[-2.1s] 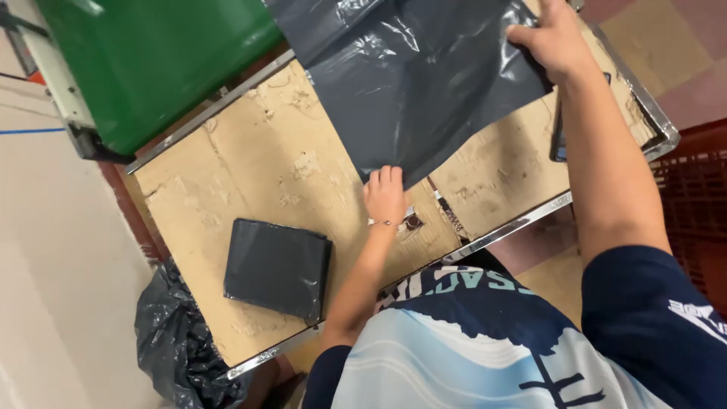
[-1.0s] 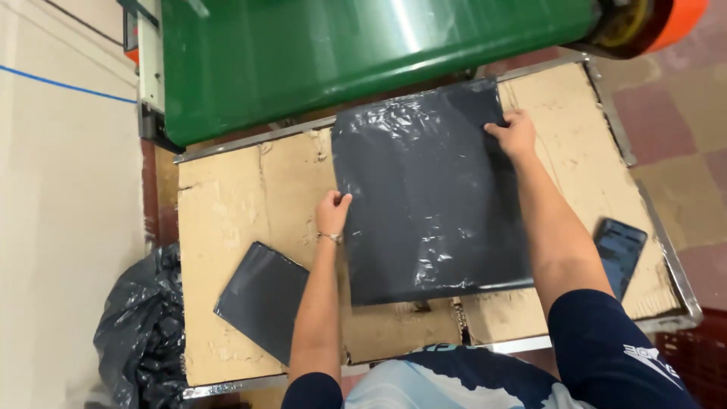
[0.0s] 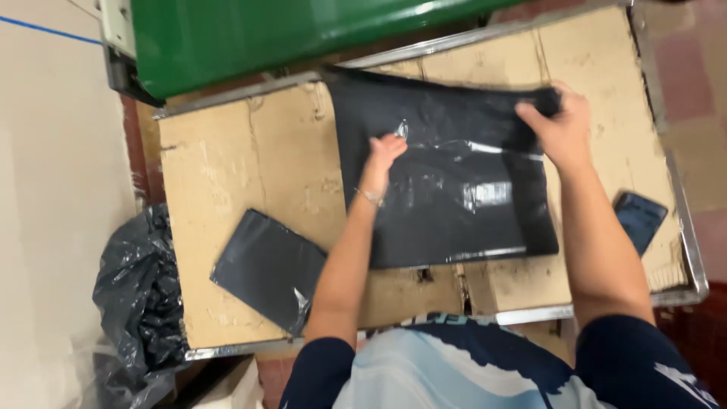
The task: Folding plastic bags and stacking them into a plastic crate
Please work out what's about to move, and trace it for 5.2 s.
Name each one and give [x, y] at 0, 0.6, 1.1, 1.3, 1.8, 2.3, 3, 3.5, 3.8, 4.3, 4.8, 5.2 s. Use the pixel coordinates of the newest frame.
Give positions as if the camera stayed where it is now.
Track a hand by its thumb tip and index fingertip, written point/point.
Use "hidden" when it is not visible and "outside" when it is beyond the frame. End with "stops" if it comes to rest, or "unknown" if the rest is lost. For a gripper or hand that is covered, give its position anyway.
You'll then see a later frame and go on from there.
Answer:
black plastic bag: [449, 176] [456, 221] [476, 233] [503, 244] [519, 225] [458, 297] [240, 308] [247, 356] outside outside outside outside
left hand: [381, 142]/[399, 137] [366, 196]/[349, 179] [434, 295]/[425, 289] [474, 232]/[468, 243] [473, 196]/[453, 186] [400, 320]/[372, 300] [245, 240]/[228, 236] [264, 257]/[249, 239] [394, 358]/[394, 350] outside outside outside
right hand: [519, 106]/[528, 105] [563, 253]/[539, 231] [437, 290]/[435, 258] [473, 303]/[464, 281] [540, 259]/[523, 256] [478, 268]/[482, 258] [307, 304]/[315, 274] [286, 343]/[293, 285] [423, 376]/[431, 341] outside outside outside

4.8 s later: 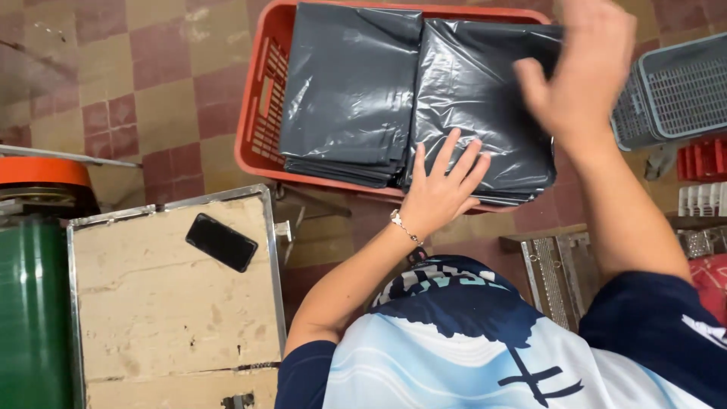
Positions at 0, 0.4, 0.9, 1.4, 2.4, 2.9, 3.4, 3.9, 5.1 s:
black plastic bag: [486, 108] [485, 103] [463, 132] [232, 259] hidden hidden hidden hidden hidden
left hand: [476, 203]/[487, 157] [485, 178]/[491, 156] [476, 213]/[479, 175] [312, 348]/[292, 334] outside outside outside outside outside
right hand: [517, 67]/[551, 4] [441, 77]/[426, 43] [441, 73]/[427, 26] [283, 297]/[267, 288] [204, 386]/[187, 370] [204, 387]/[188, 375] [205, 386]/[191, 373] [207, 382]/[192, 371] [113, 368]/[114, 365]

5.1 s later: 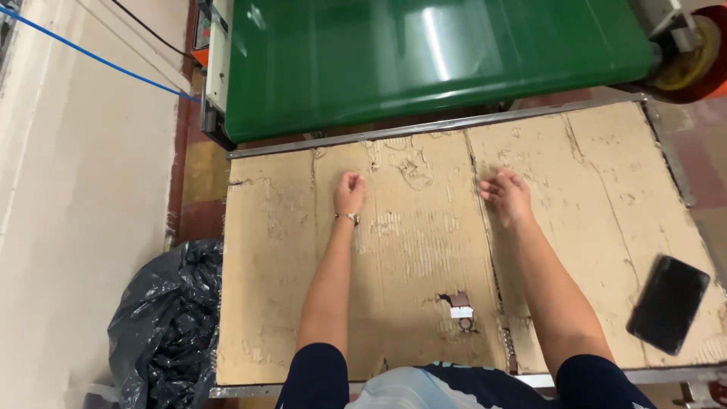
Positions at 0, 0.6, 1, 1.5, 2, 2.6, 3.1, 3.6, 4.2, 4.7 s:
black plastic bag: hidden [318, 64] [317, 131] [306, 324] [340, 247] [344, 252] [347, 246] [350, 270] [364, 300] [355, 308]
left hand: [362, 178]/[359, 176] [302, 145]/[322, 149] [302, 225]/[311, 232] outside [263, 297]/[240, 292] [314, 315]/[291, 308] [377, 268]/[363, 244] [256, 249]/[295, 240] [286, 284]/[260, 270] [338, 343]/[315, 306]
right hand: [499, 173]/[497, 169] [510, 111]/[493, 119] [476, 267]/[467, 276] [406, 373]/[408, 363] [422, 242]/[429, 236] [433, 278]/[447, 265] [385, 172]/[399, 169] [405, 228]/[408, 210] [454, 299]/[445, 305] [383, 278]/[385, 245]

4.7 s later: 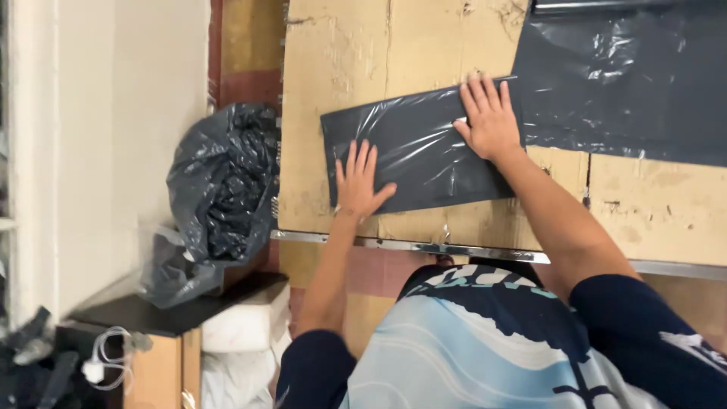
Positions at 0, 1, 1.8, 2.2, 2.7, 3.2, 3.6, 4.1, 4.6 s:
black plastic bag: [420, 148] [416, 163] [397, 160] stops
black plastic bag: [625, 74] [625, 74] [661, 30] [663, 24] outside outside [640, 81] [623, 70] [634, 68]
left hand: [395, 185]/[374, 148] [363, 154]/[352, 145] [578, 139]/[573, 89] [576, 141]/[568, 91] [542, 140]/[561, 122] [583, 277]/[592, 285] [541, 30]/[525, 32] [534, 41]/[517, 22] [632, 95]/[620, 84]
right hand: [453, 122]/[462, 84] [530, 182]/[520, 177] [717, 96]/outside outside outside unknown

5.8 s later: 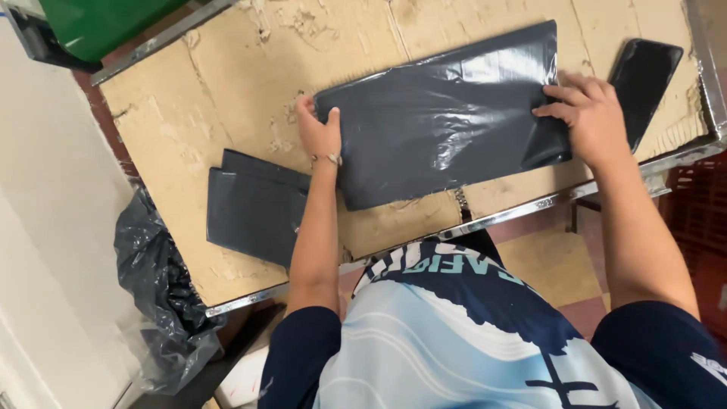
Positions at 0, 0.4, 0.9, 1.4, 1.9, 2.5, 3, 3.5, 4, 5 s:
black plastic bag: [257, 209] [257, 209] [257, 209] [257, 209] [257, 209] [265, 209] [268, 204] [240, 259] hidden hidden
black plastic bag: [445, 116] [447, 113] [499, 126] [511, 120] [501, 180] [423, 167] [362, 212] [221, 247] [236, 229] [647, 322]
left hand: [338, 110]/[321, 101] [399, 195]/[397, 197] [430, 85]/[439, 123] [460, 96]/[431, 85] [421, 204]/[412, 186] [229, 182]/[224, 180] [241, 163]/[224, 163] [197, 213]/[181, 202] [216, 204]/[196, 194] [551, 216]/[528, 138]
right hand: [557, 113]/[539, 110] [425, 200]/[411, 172] [516, 184]/[506, 183] [543, 160]/[524, 161] [506, 143]/[508, 134] [487, 150]/[489, 141] [428, 177]/[429, 166] [289, 224]/[291, 196] [307, 225]/[321, 219] [624, 244]/[617, 248]

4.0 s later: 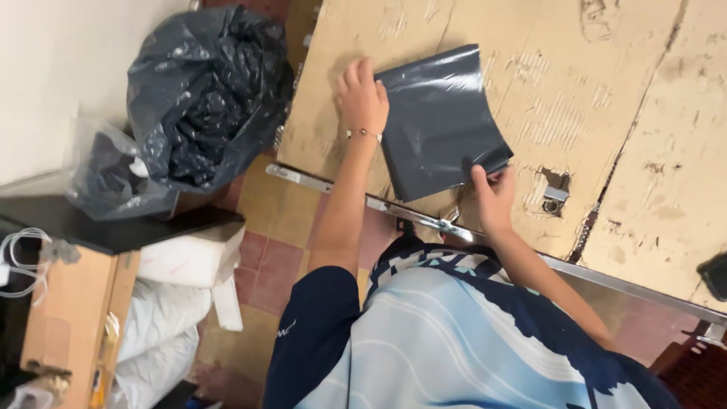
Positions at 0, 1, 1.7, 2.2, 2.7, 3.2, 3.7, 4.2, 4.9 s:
black plastic bag: [441, 123] outside outside outside outside hidden hidden hidden hidden
left hand: [379, 88]/[374, 63] outside outside outside [661, 313]/[653, 317] [471, 198]/[472, 197] [469, 122]/[471, 124] outside outside
right hand: [472, 171]/[480, 175] outside outside outside outside [617, 177]/[649, 164] [622, 157]/[640, 158] [677, 62]/[681, 60] outside

